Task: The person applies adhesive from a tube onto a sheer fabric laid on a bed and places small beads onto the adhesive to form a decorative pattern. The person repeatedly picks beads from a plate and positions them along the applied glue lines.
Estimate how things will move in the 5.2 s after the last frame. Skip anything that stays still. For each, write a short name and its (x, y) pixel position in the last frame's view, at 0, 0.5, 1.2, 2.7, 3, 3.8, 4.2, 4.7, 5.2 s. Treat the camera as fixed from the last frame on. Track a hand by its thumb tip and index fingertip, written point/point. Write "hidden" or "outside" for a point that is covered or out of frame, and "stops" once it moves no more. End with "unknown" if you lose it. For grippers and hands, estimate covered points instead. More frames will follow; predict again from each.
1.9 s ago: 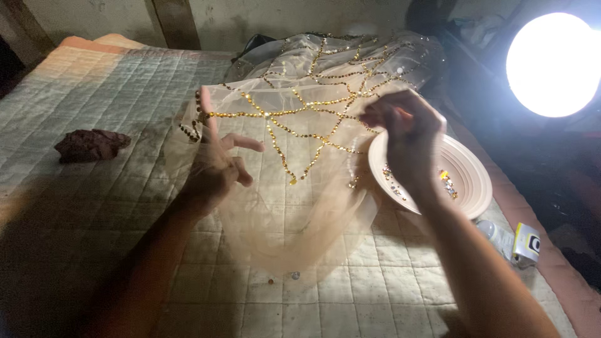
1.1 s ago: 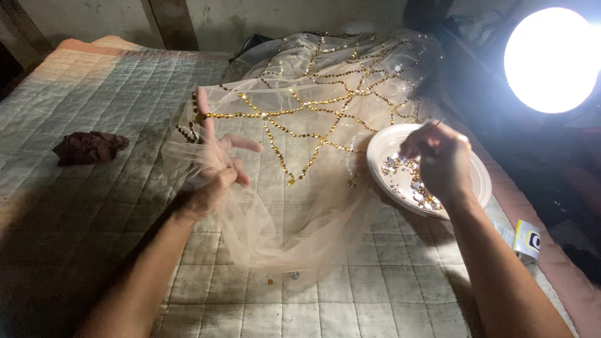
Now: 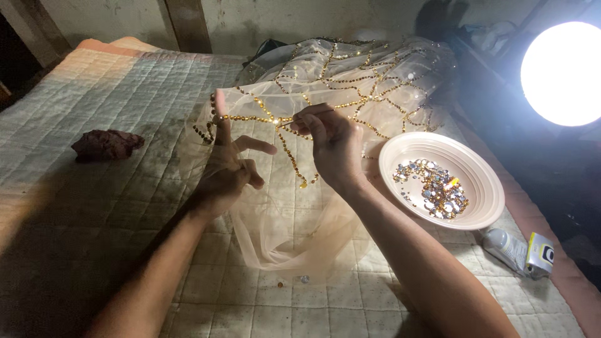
sheer beige fabric with gold beads: (310, 141) (310, 142) (316, 144) (316, 139) (314, 121) (343, 79) (337, 146) (330, 148) (330, 149)
pale pink plate of beads: (441, 181) (441, 181) (441, 181) (482, 171) (494, 180) stops
left hand: (246, 170)/(217, 94) (254, 164)/(250, 120) (242, 173)/(210, 95) (244, 161)/(202, 86) (237, 91)/(202, 35) (217, 1)/outside (231, 145)/(217, 85) (225, 172)/(210, 106) (235, 181)/(224, 130)
right hand: (309, 115)/(299, 117) (308, 115)/(300, 120) (425, 105)/(413, 104) (458, 200)/(450, 188) (417, 218)/(410, 196) (352, 140)/(367, 118) (376, 299)/(389, 260) (333, 266)/(330, 230) (317, 318)/(305, 267)

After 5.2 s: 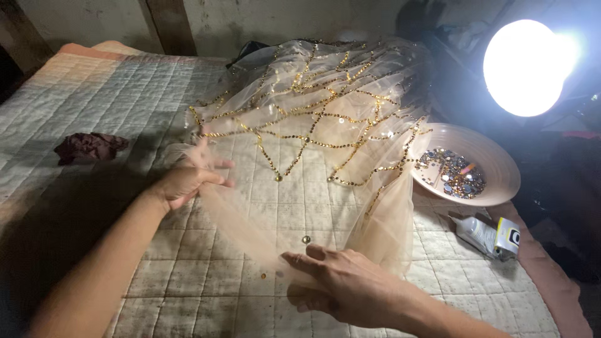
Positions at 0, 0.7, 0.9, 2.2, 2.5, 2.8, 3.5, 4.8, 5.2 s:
sheer beige fabric with gold beads: (315, 146) (312, 148) (315, 150) (301, 144) (302, 144) (294, 144) (299, 148) (284, 137) (290, 135)
left hand: (222, 179)/(210, 130) (148, 145)/(136, 159) (181, 145)/(159, 132) (112, 82)/(87, 49) (124, 111)/(93, 72) (241, 161)/(247, 142) (157, 135)/(100, 108) (66, 97)/(6, 63) (87, 117)/(40, 84)
right hand: (305, 305)/(293, 259) outside/(292, 335) (300, 336)/(274, 285) outside (283, 293)/(282, 240) outside/(246, 329) (351, 319)/(329, 265) (335, 323)/(336, 318) (323, 324)/(300, 300)

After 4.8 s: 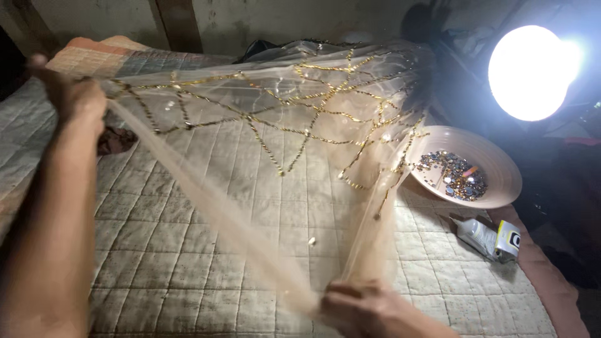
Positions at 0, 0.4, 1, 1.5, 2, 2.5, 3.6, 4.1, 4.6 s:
sheer beige fabric with gold beads: (291, 136) (298, 134) (295, 134) (306, 123) (298, 143) stops
left hand: (80, 90)/(25, 54) (99, 110)/(55, 76) (86, 84)/(44, 43) (83, 81)/(56, 47) (103, 96)/(89, 65) (109, 103)/(91, 69) (112, 105)/(97, 71) (110, 104)/(96, 73) (120, 106)/(106, 76)
right hand: (335, 322)/(337, 317) (323, 323)/(301, 297) (422, 258)/(422, 244) (465, 234)/(464, 229) (436, 242)/(433, 238) (417, 225)/(417, 202) (406, 226)/(417, 200) (453, 179)/(454, 154) (340, 241)/(338, 199)

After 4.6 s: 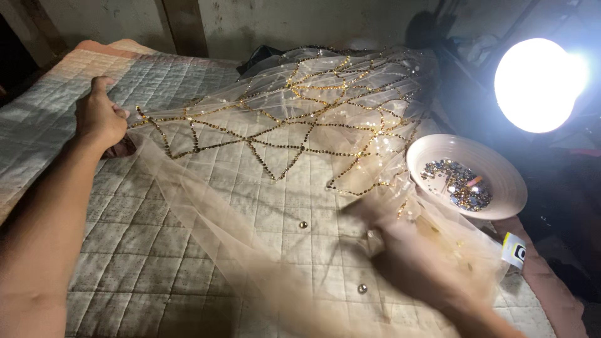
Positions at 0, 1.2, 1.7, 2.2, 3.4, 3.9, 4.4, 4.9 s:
sheer beige fabric with gold beads: (305, 152) (310, 160) (308, 159) (305, 157) (322, 143) stops
silver glue tube: (507, 250) (507, 250) (497, 245) (516, 258) (296, 150) (306, 159) (294, 156) (305, 155)
left hand: (124, 113)/(110, 83) (167, 122)/(170, 88) (222, 119)/(212, 120) (201, 98)/(197, 124) (288, 155)/(301, 165) (303, 173)/(309, 169) (292, 170)/(296, 165) (302, 168)/(315, 171)
right hand: (346, 251)/(343, 208) outside/(270, 315) (494, 244)/(496, 231) (514, 279)/(528, 264) (309, 183)/(304, 167) (312, 187)/(301, 180) (298, 191)/(293, 171) (327, 174)/(319, 169)

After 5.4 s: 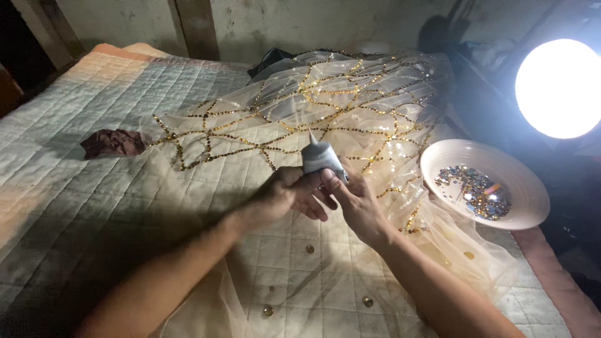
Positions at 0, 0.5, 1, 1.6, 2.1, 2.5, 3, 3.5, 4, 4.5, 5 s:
sheer beige fabric with gold beads: (338, 150) (338, 150) (338, 150) (338, 150) (338, 150) (338, 150) (338, 150) (338, 150) (338, 150) (315, 166) (300, 157)
silver glue tube: (321, 161) (334, 157) (332, 166) (324, 171) (330, 162) (392, 125) (373, 136) (370, 137) (362, 143) (366, 142) (377, 152)
crumpled maroon rag: (114, 143) (123, 141) (253, 121) (293, 167) (295, 151) (151, 143) (73, 139) (91, 143) stops
left hand: (311, 178)/(328, 181) (126, 158)/(118, 133) (244, 123)/(251, 125) (294, 156)/(299, 159) (289, 144)/(294, 147) (126, 96)/(125, 101) (119, 126)/(97, 126) (184, 185)/(163, 192) (199, 196)/(145, 174) (238, 195)/(244, 175) (257, 208)/(223, 145)
right hand: (327, 171)/(318, 178) (335, 164)/(322, 167) (332, 167)/(322, 180) (323, 176)/(317, 187) (333, 167)/(329, 177) (400, 126)/(384, 128) (379, 135)/(367, 139) (375, 135)/(364, 142) (366, 141)/(355, 151) (371, 141)/(361, 151) (387, 148)/(369, 152)

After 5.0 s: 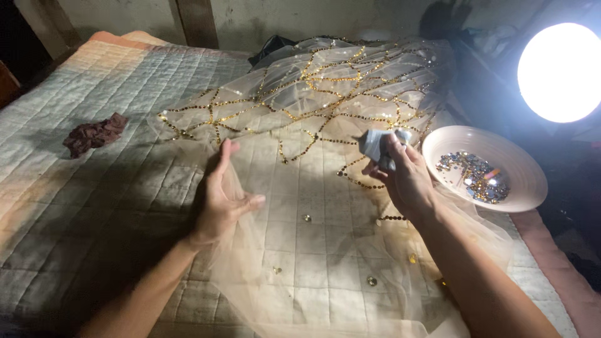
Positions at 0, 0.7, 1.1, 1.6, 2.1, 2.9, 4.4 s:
sheer beige fabric with gold beads: (315, 147) (297, 148) (286, 147) (282, 147) (281, 147) (283, 145) (287, 147)
silver glue tube: (383, 144) (329, 135) (312, 137) (307, 140) (306, 141) (308, 141) (321, 143)
left hand: (263, 201)/(228, 138) (251, 206)/(211, 130) stops
right hand: (393, 139)/(374, 143) (321, 136)/(317, 131) (308, 130)/(311, 133) (306, 135)/(307, 135) (305, 136)/(306, 137) (307, 136)/(308, 138) (319, 138)/(321, 141)

